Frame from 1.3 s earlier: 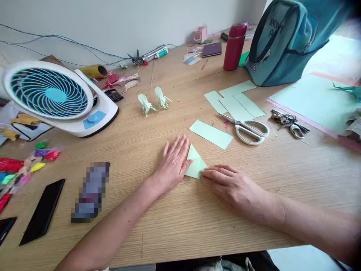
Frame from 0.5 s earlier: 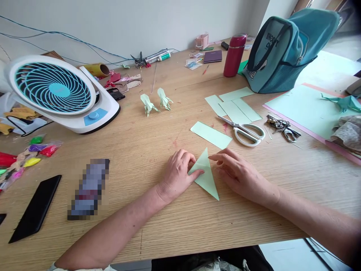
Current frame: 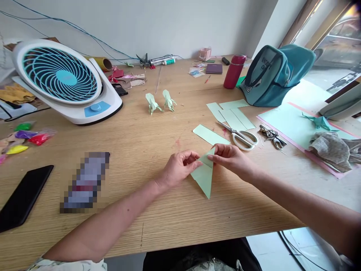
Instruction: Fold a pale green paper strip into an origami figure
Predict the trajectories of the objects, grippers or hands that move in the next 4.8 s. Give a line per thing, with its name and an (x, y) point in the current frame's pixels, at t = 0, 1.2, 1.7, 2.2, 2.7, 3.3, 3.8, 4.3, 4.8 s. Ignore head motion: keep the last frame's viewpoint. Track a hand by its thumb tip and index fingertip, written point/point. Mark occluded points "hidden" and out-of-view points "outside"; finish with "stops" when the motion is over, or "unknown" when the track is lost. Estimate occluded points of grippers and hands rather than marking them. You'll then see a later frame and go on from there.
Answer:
pale green folded paper triangle: (205, 172) (201, 174) (199, 180) (198, 176) (193, 165) (194, 155) (192, 140) (193, 143) (190, 152)
left hand: (203, 163)/(201, 162) (200, 160)/(195, 167) (200, 164)/(196, 170) (200, 159)/(195, 166) (192, 148)/(186, 159) (191, 147)/(185, 156) (190, 146)/(188, 146) (188, 143)/(187, 149) (184, 144)/(176, 157)
right hand: (205, 160)/(215, 161) (203, 162)/(210, 167) (199, 168)/(204, 172) (200, 165)/(207, 169) (202, 159)/(211, 166) (213, 143)/(223, 155) (201, 162)/(204, 167) (202, 162)/(210, 172) (204, 173)/(215, 180)

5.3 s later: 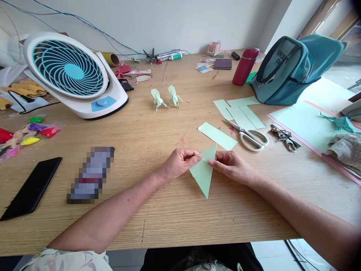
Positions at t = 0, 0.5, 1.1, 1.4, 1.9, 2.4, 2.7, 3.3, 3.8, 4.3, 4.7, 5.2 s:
pale green folded paper triangle: (204, 170) (201, 171) (204, 170) (204, 158) (207, 150) (202, 155) (198, 155) (199, 171) (201, 168) (207, 183) (213, 186) (219, 186)
left hand: (204, 158)/(202, 166) (203, 157)/(197, 165) (206, 158)/(195, 165) (198, 146)/(198, 159) (200, 154)/(202, 140) (198, 152)/(201, 150) (199, 150)/(194, 140) (203, 159)/(199, 161) (194, 157)/(197, 157) (194, 163)/(201, 167) (193, 167)/(200, 173) (205, 182)/(209, 179)
right hand: (206, 165)/(217, 170) (205, 167)/(213, 171) (206, 171)/(212, 175) (210, 157)/(215, 166) (214, 149)/(220, 162) (213, 154)/(214, 169) (220, 144)/(217, 143) (206, 171)/(201, 156) (208, 161)/(205, 151) (201, 187)/(198, 175) (203, 181)/(206, 179) (208, 163)/(210, 170)

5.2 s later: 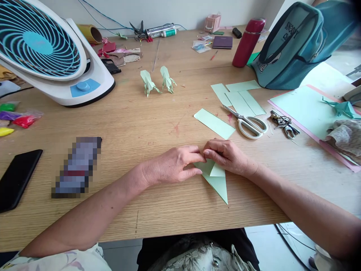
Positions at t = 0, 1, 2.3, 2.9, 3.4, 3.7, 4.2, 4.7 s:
left hand: (200, 172)/(204, 169) (215, 176)/(215, 169) (211, 167)/(213, 166) (189, 163)/(188, 167) (188, 162)/(187, 163) (188, 162)/(188, 165) (184, 174)/(192, 169) (187, 170)/(191, 168)
right hand: (203, 152)/(206, 159) (218, 175)/(222, 170) (215, 172)/(219, 166) (215, 169)/(226, 172) (215, 168)/(223, 171) (215, 170)/(225, 172) (215, 170)/(223, 172) (215, 169)/(222, 173)

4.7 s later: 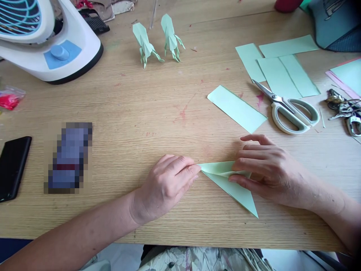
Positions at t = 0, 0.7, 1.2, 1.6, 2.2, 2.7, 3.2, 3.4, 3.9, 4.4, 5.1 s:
left hand: (194, 173)/(200, 171) (199, 162)/(196, 169) (196, 160)/(195, 169) (195, 160)/(195, 167) (195, 159)/(194, 167) (195, 159)/(194, 166) (200, 173)/(215, 166) (195, 179)/(211, 165) (193, 182)/(207, 168) (194, 183)/(207, 169) (198, 185)/(206, 167)
right hand: (232, 175)/(240, 180) (234, 167)/(244, 173) (233, 162)/(245, 171) (234, 161)/(244, 170) (234, 161)/(241, 170) (234, 161)/(241, 168) (233, 161)/(240, 168) (233, 160)/(240, 168) (232, 160)/(240, 167) (232, 160)/(240, 168) (239, 159)/(243, 164)

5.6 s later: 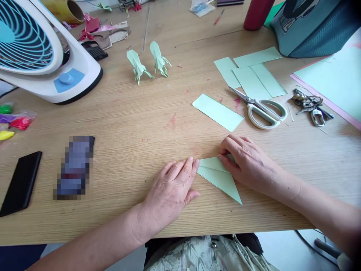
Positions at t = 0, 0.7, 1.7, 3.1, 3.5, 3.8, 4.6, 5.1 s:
pale green folded paper triangle: (220, 174) (222, 174) (221, 174) (219, 168) (225, 172) (226, 180) (212, 160) (214, 161)
left hand: (198, 189)/(198, 163) (210, 203)/(204, 165) (232, 219)/(222, 167) (237, 216)/(231, 172) (235, 211)/(220, 164) (219, 174)/(218, 168) (214, 158)/(205, 164) (215, 160)/(203, 167)
right hand: (223, 154)/(227, 159) (223, 154)/(228, 160) (227, 155)/(229, 160) (250, 163)/(242, 152) (237, 160)/(241, 162) (241, 166)/(239, 163) (215, 166)/(223, 164) (218, 167)/(228, 166)

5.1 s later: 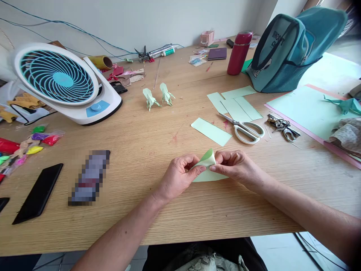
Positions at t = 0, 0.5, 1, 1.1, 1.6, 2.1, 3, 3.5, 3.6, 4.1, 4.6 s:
pale green folded paper triangle: (208, 167) (208, 167) (207, 169) (207, 169) (209, 171) (209, 170) (211, 173) (211, 174) stops
left hand: (208, 166)/(199, 173) (208, 167)/(204, 171) (210, 167)/(204, 171) (209, 167)/(203, 173) (211, 168)/(206, 173) (210, 168)/(204, 174) (211, 168)/(206, 174) (214, 169)/(205, 177) stops
right hand: (210, 171)/(219, 172) (210, 170)/(217, 170) (209, 169)/(217, 172) (208, 170)/(216, 172) (209, 173)/(217, 173) (210, 173)/(215, 172) (212, 172)/(217, 171) (212, 170)/(216, 169) (212, 171)/(217, 170) (213, 165)/(219, 168) (225, 150)/(226, 157)

